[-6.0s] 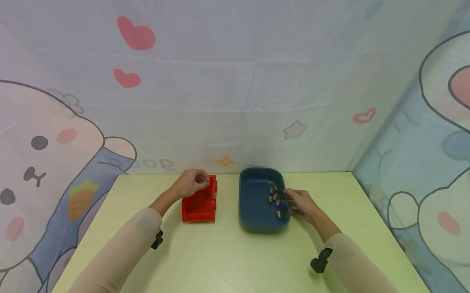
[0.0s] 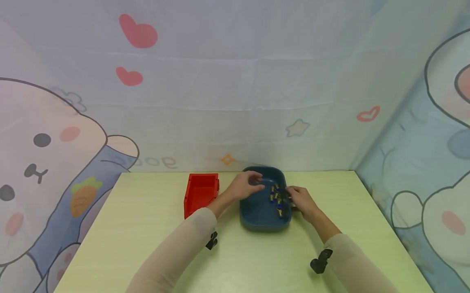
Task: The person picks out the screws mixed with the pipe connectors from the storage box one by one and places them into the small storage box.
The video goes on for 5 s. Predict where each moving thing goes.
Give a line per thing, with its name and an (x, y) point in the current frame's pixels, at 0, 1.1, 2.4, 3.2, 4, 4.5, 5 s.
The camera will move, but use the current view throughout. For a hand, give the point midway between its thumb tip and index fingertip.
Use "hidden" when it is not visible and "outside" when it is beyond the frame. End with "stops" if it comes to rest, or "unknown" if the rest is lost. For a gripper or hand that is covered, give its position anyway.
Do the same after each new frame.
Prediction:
left hand: (260, 179) (267, 176) (268, 185) (267, 189) (267, 190) (264, 189) (265, 185)

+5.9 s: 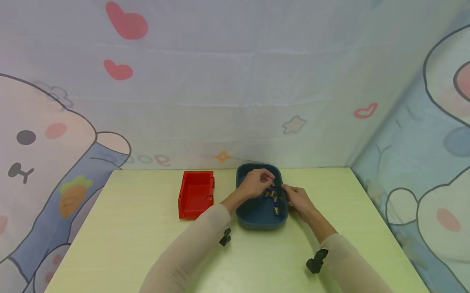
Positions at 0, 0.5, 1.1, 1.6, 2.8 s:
small dark screw: (272, 181) (272, 180) (272, 181) (268, 180) (254, 175)
left hand: (268, 178) (268, 178) (268, 179) (264, 178) (251, 174)

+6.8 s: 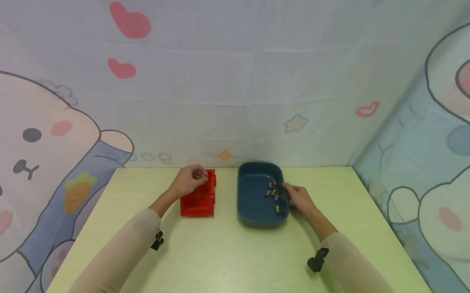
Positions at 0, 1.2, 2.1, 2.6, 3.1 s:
left hand: (207, 176) (218, 168) (232, 164) (244, 165) (251, 166)

